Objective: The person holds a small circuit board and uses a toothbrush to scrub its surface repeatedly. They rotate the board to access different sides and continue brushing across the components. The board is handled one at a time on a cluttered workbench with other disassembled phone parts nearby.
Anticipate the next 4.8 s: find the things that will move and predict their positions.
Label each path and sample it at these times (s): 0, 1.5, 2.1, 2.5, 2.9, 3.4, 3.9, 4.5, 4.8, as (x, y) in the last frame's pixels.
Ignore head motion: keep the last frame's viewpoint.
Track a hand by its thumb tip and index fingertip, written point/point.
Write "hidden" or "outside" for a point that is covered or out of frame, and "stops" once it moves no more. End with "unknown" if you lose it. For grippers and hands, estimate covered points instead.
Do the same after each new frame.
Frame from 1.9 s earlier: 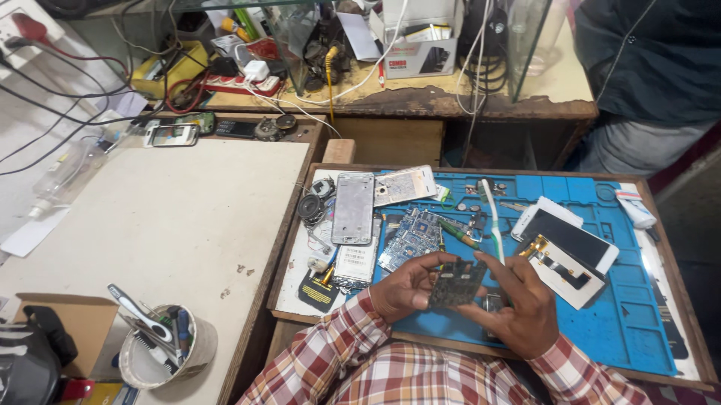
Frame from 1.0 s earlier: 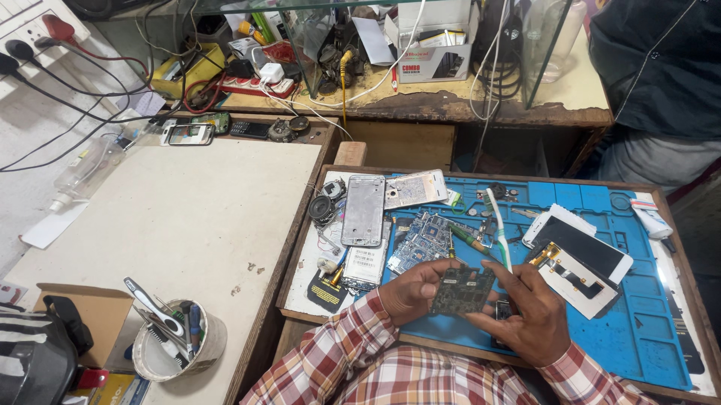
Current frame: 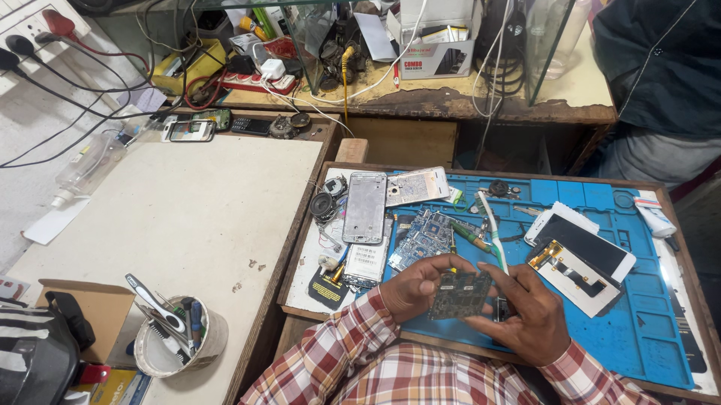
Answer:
left hand: (431, 283)/(474, 273) (440, 287)/(474, 272) (440, 294)/(481, 269) (438, 297)/(481, 267) (438, 298)/(475, 270) (438, 293)/(477, 268) stops

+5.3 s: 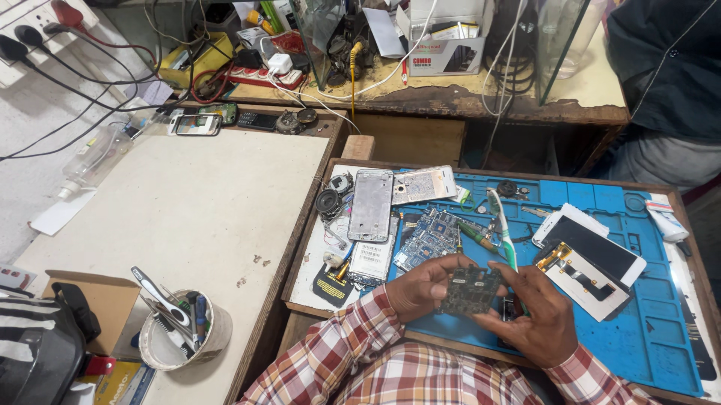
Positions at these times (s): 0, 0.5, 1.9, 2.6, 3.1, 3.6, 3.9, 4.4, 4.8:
small dark blue-green circuit board: (471, 291) (469, 293) (471, 291) (473, 289) (477, 285) (476, 288) (476, 288) (476, 289) (484, 276)
white and green toothbrush: (506, 237) (505, 238) (503, 240) (506, 239) (507, 239) (506, 239) (506, 239) (511, 235) (523, 232)
left hand: (446, 289)/(482, 276) (444, 292)/(480, 273) (450, 280)/(481, 272) (451, 279)/(481, 265) (447, 293)/(487, 266) (449, 300)/(487, 268) (450, 299)/(486, 269) (450, 298)/(485, 266) (456, 284)/(467, 252)
right hand: (477, 314)/(492, 260) (476, 314)/(491, 262) (475, 317)/(489, 265) (475, 315)/(492, 259) (479, 313)/(493, 260) (477, 312)/(493, 259) (478, 312)/(493, 259) (478, 313)/(495, 255) (485, 305)/(505, 250)

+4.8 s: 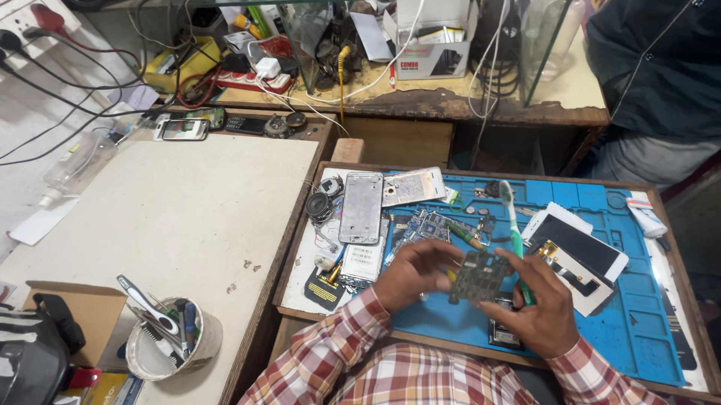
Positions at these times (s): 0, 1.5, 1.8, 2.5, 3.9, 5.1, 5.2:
small dark blue-green circuit board: (479, 277) (476, 273) (470, 271) (467, 268) (429, 237) (411, 227) (412, 227)
white and green toothbrush: (516, 233) (520, 233) (509, 234) (506, 229) (450, 266) (443, 274) (450, 269)
right hand: (480, 305)/(499, 251) (481, 304)/(506, 253) (474, 299)/(500, 250) (473, 298)/(493, 244) (469, 294)/(460, 263) (464, 306)/(449, 274) (471, 299)/(457, 268)

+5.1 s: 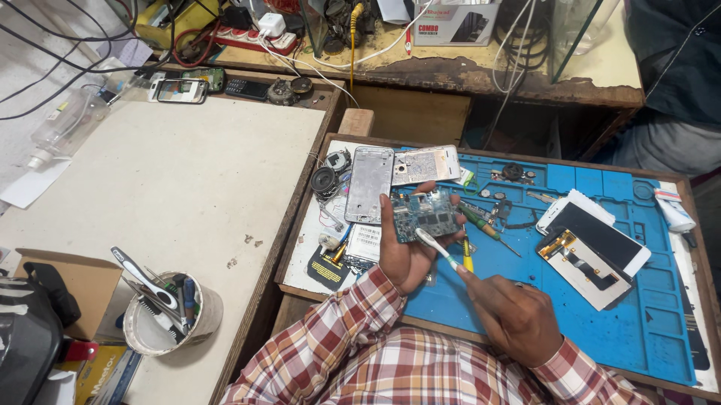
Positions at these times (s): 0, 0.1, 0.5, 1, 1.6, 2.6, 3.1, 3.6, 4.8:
small dark blue-green circuit board: (424, 215) (425, 215) (439, 220) (437, 222) (448, 222) (446, 224) (427, 213) (428, 214) (423, 211)
white and green toothbrush: (455, 266) (463, 260) (491, 233) (459, 255) (483, 244) (475, 253) (476, 248) (489, 243) (473, 251)
left hand: (381, 198)/(435, 183) (380, 197)/(433, 180) (397, 197)/(459, 193) (389, 203)/(455, 191) (421, 234)/(453, 186) (417, 234)/(448, 185) (380, 199)/(450, 189) (382, 197)/(450, 188) (380, 197)/(436, 179)
right hand: (476, 299)/(463, 267) (483, 293)/(471, 261) (505, 271)/(498, 239) (485, 288)/(473, 261) (501, 280)/(492, 250) (497, 288)/(487, 257) (492, 282)/(483, 253) (503, 280)/(493, 250) (490, 290)/(480, 257)

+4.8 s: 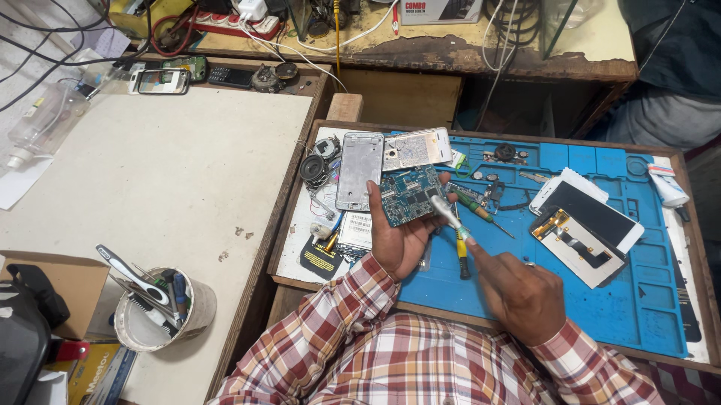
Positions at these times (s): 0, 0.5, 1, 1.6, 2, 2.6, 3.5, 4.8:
small dark blue-green circuit board: (411, 196) (416, 197) (431, 210) (413, 198) (417, 204) (413, 205) (418, 202) (428, 211)
white and green toothbrush: (463, 234) (439, 254) (440, 243) (434, 243) (443, 234) (458, 227) (431, 259) (465, 229)
left hand: (366, 183)/(423, 162) (366, 187)/(415, 158) (381, 193)/(443, 172) (370, 193)/(413, 171) (384, 204)/(412, 180) (377, 201)/(413, 178) (371, 201)/(425, 166) (390, 210)/(444, 174)
right hand: (482, 273)/(470, 240) (459, 287)/(446, 256) (459, 276)/(445, 248) (447, 276)/(438, 249) (452, 265)/(450, 239) (466, 258)/(462, 233) (451, 292)/(441, 262) (472, 267)/(467, 246)

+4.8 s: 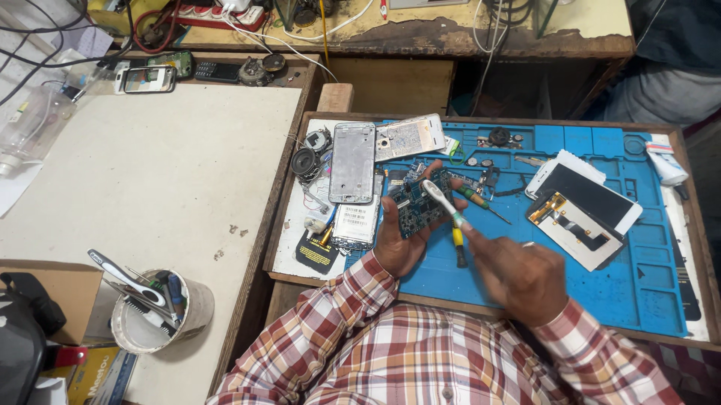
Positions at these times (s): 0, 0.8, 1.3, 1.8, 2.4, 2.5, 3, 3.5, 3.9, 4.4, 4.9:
small dark blue-green circuit board: (420, 202) (427, 201) (411, 189) (410, 188) (413, 194) (418, 194) (419, 197) (399, 193) (411, 195) stops
white and green toothbrush: (458, 219) (474, 206) (463, 219) (448, 233) (436, 245) (436, 241) (431, 242) (430, 245) (436, 237) (445, 228) (458, 222)
left hand: (381, 203)/(436, 164) (386, 193)/(441, 162) (367, 179)/(423, 156) (364, 180)/(414, 152) (376, 191)/(415, 152) (379, 193)/(420, 155) (388, 207)/(410, 169) (358, 191)/(391, 165) (363, 184)/(412, 158) (361, 186)/(414, 161) (365, 190)/(416, 169)
right hand: (467, 257)/(461, 236) (489, 241)/(481, 211) (480, 256)/(470, 224) (463, 270)/(452, 240) (453, 279)/(442, 251) (454, 278)/(443, 249) (448, 281)/(439, 248) (446, 280)/(437, 249) (452, 270)/(445, 238) (458, 265)/(452, 229) (468, 256)/(464, 222)

